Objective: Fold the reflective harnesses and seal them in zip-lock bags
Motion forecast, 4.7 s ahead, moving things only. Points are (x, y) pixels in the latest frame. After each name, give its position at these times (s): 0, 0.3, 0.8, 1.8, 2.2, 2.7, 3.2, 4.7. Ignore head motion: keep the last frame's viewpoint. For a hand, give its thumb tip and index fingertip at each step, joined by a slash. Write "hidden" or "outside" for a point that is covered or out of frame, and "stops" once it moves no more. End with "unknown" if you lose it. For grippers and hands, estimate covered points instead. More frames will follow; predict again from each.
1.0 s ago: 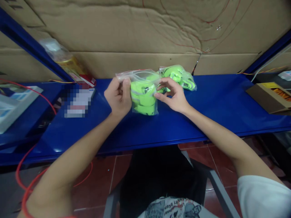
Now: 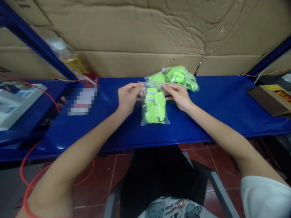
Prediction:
clear zip-lock bag: (154, 104) (153, 103) (153, 103) (153, 105) (153, 107) (154, 106) (154, 106) (157, 112)
neon green reflective harness: (155, 107) (154, 106) (154, 106) (154, 109) (153, 110) (154, 110) (155, 108) (158, 114)
left hand: (145, 83)/(142, 88) (144, 82)/(141, 87) (144, 81)/(138, 87) (154, 93)/(151, 91) (156, 94)/(153, 93) (145, 83)/(145, 92) (145, 84)/(144, 89) (151, 92)/(148, 94)
right hand: (162, 84)/(162, 88) (162, 84)/(164, 87) (163, 84)/(165, 86) (162, 86)/(164, 87) (160, 88)/(162, 90) (161, 88)/(163, 90) (162, 88)/(164, 90) (162, 94)/(163, 96)

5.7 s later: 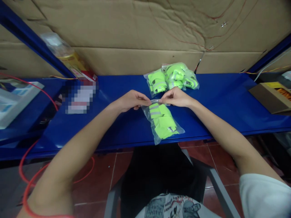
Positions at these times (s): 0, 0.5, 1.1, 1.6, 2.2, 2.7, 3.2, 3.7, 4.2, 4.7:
left hand: (153, 105)/(151, 104) (152, 106)/(150, 104) (152, 104)/(150, 104) (155, 104)/(152, 104) (156, 102)/(153, 103) (156, 102)/(154, 103) (154, 103)/(152, 104) (154, 100)/(152, 102) stops

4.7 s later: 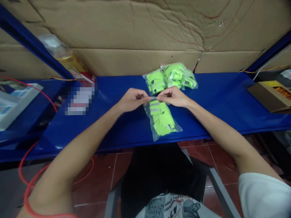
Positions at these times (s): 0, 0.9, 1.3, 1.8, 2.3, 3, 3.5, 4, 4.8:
clear zip-lock bag: (161, 117) (161, 121) (160, 120) (160, 122) (159, 120) (154, 92) (134, 80) (137, 80) (135, 78)
neon green reflective harness: (162, 118) (162, 121) (160, 121) (160, 122) (159, 120) (155, 94) (135, 81) (137, 82) (135, 77)
left hand: (155, 100)/(148, 103) (157, 102)/(153, 103) (155, 103)/(150, 104) (156, 103)/(153, 104) (153, 101)/(140, 105) (149, 105)/(152, 94) (140, 90)/(132, 82) (143, 94)/(137, 74) (149, 92)/(150, 87)
right hand: (156, 99)/(157, 101) (155, 102)/(156, 103) (157, 103)/(158, 105) (154, 104)/(156, 106) (157, 102)/(157, 104) (164, 79)/(160, 81) (155, 101)/(150, 91) (152, 102)/(148, 99) (151, 98)/(150, 99)

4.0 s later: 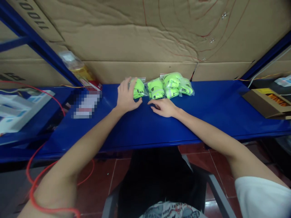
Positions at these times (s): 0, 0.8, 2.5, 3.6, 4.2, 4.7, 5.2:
left hand: (144, 100)/(139, 83) (150, 98)/(150, 94) (168, 117)/(168, 106) (168, 115)/(169, 106) (168, 115)/(168, 106) (168, 115)/(168, 106) (168, 115)/(169, 103)
right hand: (152, 108)/(148, 105) (151, 104)/(150, 104) (147, 120)/(145, 114) (148, 119)/(145, 119) stops

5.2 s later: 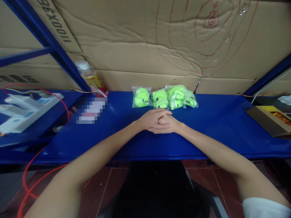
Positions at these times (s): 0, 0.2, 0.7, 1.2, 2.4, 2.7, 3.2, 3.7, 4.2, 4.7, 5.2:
clear zip-lock bag: (141, 97) (141, 97) (142, 96) (162, 89) (167, 95) (167, 95) (166, 95) (163, 95) (161, 98) (159, 99) (151, 100)
neon green reflective harness: (141, 97) (141, 97) (143, 96) (162, 91) (168, 95) (168, 95) (167, 95) (165, 94) (163, 96) (162, 98) (152, 100)
bagged neon green harness: (188, 97) (188, 97) (184, 92) (192, 98) stops
left hand: (171, 126)/(173, 114) (163, 110)/(163, 97) (151, 105)/(145, 92) (164, 114)/(161, 93) (162, 108)/(161, 110) (164, 111)/(163, 111) (163, 110)/(162, 109) (160, 110)/(159, 111) (151, 104)/(149, 106) (146, 95)/(140, 99) (139, 90)/(135, 95)

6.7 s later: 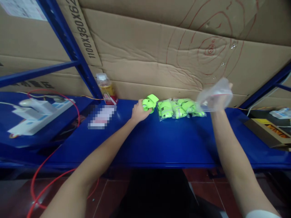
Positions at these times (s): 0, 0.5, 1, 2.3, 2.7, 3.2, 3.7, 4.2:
clear zip-lock bag: (200, 88) (219, 109) stops
neon green reflective harness: (150, 104) (155, 105) stops
bagged neon green harness: (165, 110) (168, 109) (168, 100) (171, 110) (172, 110) (170, 110) (169, 110) (176, 110)
left hand: (152, 110)/(146, 100) (168, 119)/(169, 107) (151, 97)/(154, 102) (153, 105)/(149, 104) (168, 118)/(161, 123) (168, 121)/(162, 124) (169, 122)/(163, 127) (161, 114)/(159, 119)

